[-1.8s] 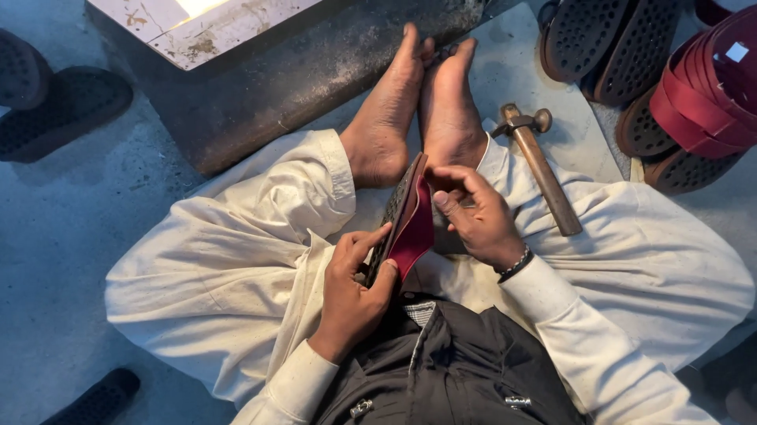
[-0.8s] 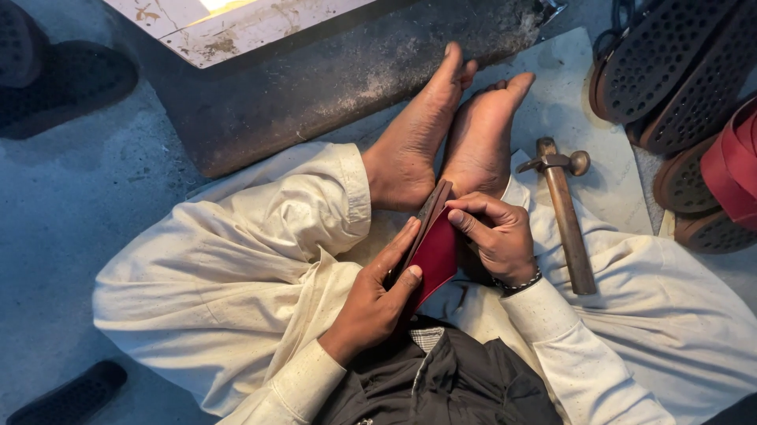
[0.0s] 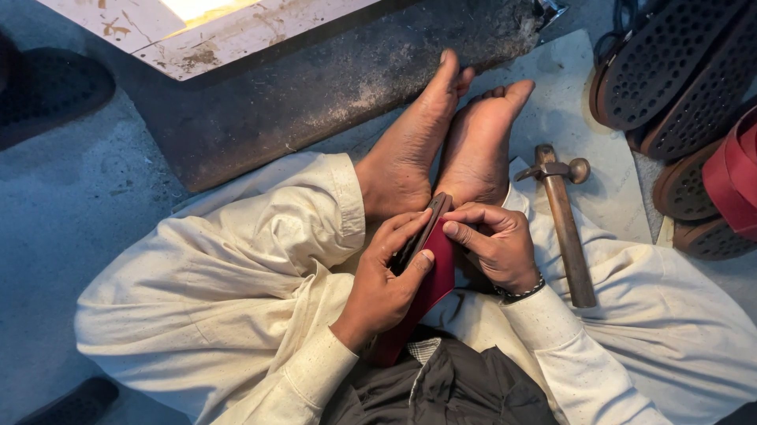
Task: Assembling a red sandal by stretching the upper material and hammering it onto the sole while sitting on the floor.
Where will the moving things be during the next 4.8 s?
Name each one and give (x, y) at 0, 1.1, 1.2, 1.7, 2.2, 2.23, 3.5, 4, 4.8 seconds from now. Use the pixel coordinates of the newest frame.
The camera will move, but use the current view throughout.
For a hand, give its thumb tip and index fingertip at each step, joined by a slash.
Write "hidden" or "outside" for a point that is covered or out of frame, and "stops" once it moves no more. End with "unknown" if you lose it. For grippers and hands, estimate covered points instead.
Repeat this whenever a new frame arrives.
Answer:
red sandal with metal ornament: (425, 277) (422, 290) (420, 291) (414, 294) (412, 292) (412, 291) (387, 366) (386, 330) (354, 303)
wooden-handled hammer: (564, 222) (564, 222) (564, 222) (564, 222) (564, 222) (564, 222) (403, 400) outside outside
left hand: (432, 249)/(432, 213) (435, 234)/(431, 223) (434, 235)/(425, 224) (431, 243)/(426, 228) (429, 241)/(426, 231) (430, 242)/(426, 232) (385, 370)/(395, 346) (385, 336)/(392, 296) (408, 340)/(377, 262)
right hand: (445, 226)/(446, 218) (437, 227)/(435, 201) (435, 229)/(433, 202) (436, 230)/(434, 197) (436, 228)/(432, 196) (434, 227)/(431, 196) (408, 403)/(416, 344) outside/(389, 365) outside/(371, 417)

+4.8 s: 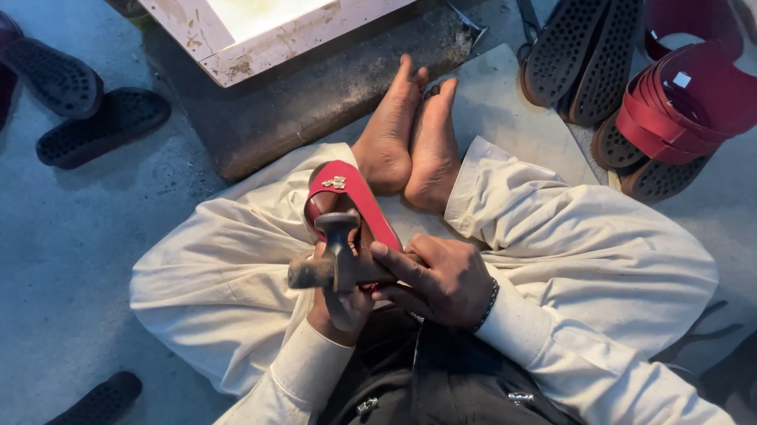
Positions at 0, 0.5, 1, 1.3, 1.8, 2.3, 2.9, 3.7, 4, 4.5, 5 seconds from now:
red sandal with metal ornament: (357, 218) (363, 193) (387, 297) (383, 333) (369, 314) (371, 295) (351, 267) (380, 292) (354, 311) (356, 333) (331, 157)
wooden-handled hammer: (361, 269) (420, 250) (493, 151) (383, 225) (355, 256) (363, 270) (435, 273) (465, 217) (506, 198) (482, 210) (543, 220)
left hand: (400, 228)/(373, 197) (379, 242)/(310, 175) (402, 211)/(413, 168) (427, 255)/(416, 273) (365, 206)/(377, 195) (336, 189)/(342, 176) (329, 185)/(326, 174) (399, 189)/(397, 168) (407, 229)/(413, 206) (412, 255)/(414, 244) (279, 144)/(239, 126)
right hand: (381, 292)/(372, 245) (432, 268)/(433, 224) (496, 242)/(474, 165) (438, 322)/(388, 195) (390, 284)/(368, 234) (409, 411)/(374, 248) (445, 298)/(446, 313) (466, 227)/(455, 226) (503, 210)/(483, 218) (478, 226)/(483, 237) (534, 206)/(505, 218)

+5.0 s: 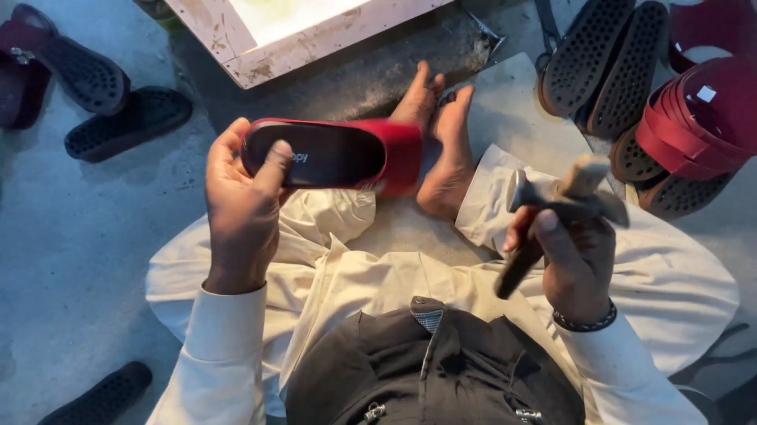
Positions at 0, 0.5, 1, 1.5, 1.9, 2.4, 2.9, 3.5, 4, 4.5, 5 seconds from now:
red sandal with metal ornament: (337, 156) (355, 179) (409, 207) (400, 236) (389, 228) (390, 224) (393, 228) (402, 220) (412, 167) stops
wooden-handled hammer: (546, 224) (461, 255) (478, 246) (515, 181) (506, 180) (419, 177) (425, 143) (482, 146) (475, 132) (441, 125) (455, 122)
left hand: (286, 142)/(247, 123) (384, 186)/(374, 185) (427, 226)/(405, 194) (381, 255)/(405, 248) (385, 242)/(402, 246) (392, 243)/(399, 243) (394, 251)/(400, 250) (404, 247)/(399, 228) (374, 199)/(378, 165) (368, 204)/(377, 170) (371, 206)/(379, 168)
right hand: (538, 210)/(509, 221) (451, 225)/(460, 206) (447, 221)/(463, 208) (488, 187)/(501, 161) (504, 191)/(513, 169) (451, 208)/(436, 177) (449, 176)/(448, 168) (485, 162)/(478, 172) (495, 160)/(502, 156) (477, 150)/(484, 152) (486, 144)/(494, 138)

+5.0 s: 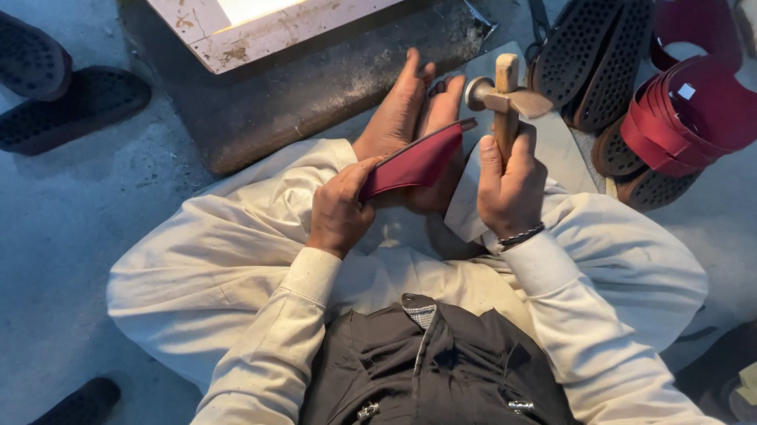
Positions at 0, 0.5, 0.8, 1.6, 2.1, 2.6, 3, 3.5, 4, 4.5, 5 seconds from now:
red sandal with metal ornament: (416, 163) (408, 168) (423, 159) (423, 193) (425, 215) (422, 224) (413, 235) (398, 232) (386, 217) (356, 194) (276, 168)
wooden-handled hammer: (505, 125) (438, 157) (406, 191) (515, 175) stops
left hand: (368, 198)/(379, 159) (368, 196)/(379, 160) (361, 197)/(370, 168) (394, 222)/(394, 195) (421, 274)/(406, 237) (421, 273)/(409, 249) (415, 258)/(404, 238) (414, 246)/(404, 237) (395, 239)/(378, 222) (377, 244)/(352, 222) (306, 217)/(286, 199)
right hand: (494, 138)/(501, 131) (435, 179)/(449, 157) (412, 215)/(413, 193) (493, 157)/(474, 120) (461, 180)/(457, 138) (459, 168)/(451, 148) (443, 175)/(442, 163) (392, 226)/(415, 163) (384, 222)/(403, 169) (364, 225)/(360, 186) (337, 312)/(314, 280)

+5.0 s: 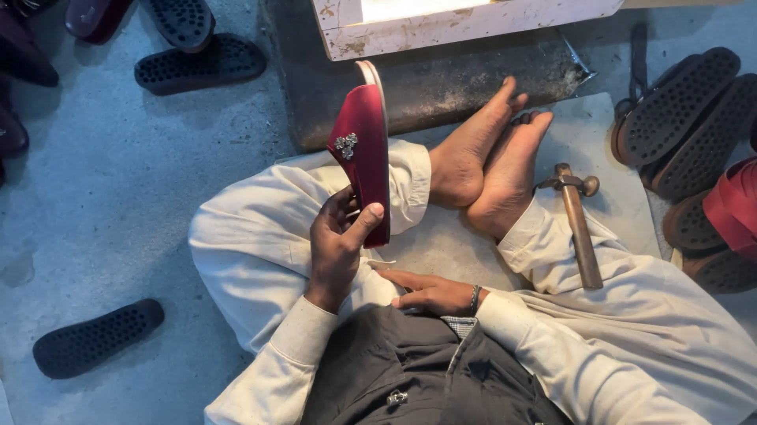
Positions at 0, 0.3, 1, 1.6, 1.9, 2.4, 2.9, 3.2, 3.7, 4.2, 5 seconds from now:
red sandal with metal ornament: (365, 156) (400, 170) (426, 220) (419, 195) (410, 186) (326, 158) (320, 152) (338, 150) (333, 158) (332, 165) (335, 159)
left hand: (381, 204)/(364, 185) (409, 219)/(389, 195) (430, 245)/(416, 229) (415, 250)/(405, 233) (406, 260)/(397, 233) (368, 216)/(338, 195) (349, 206)/(327, 190) (357, 203)/(337, 183) (354, 213)/(334, 192) (351, 204)/(344, 197) (346, 201)/(345, 193)
right hand: (380, 301)/(362, 268) (404, 275)/(396, 252) (429, 232)/(450, 179) (402, 231)/(425, 172) (391, 242)/(424, 161) (343, 211)/(342, 162) (401, 142)/(414, 151) (403, 151)/(416, 156) (399, 160)/(420, 160) (401, 170)/(423, 180) (403, 164)/(422, 176)

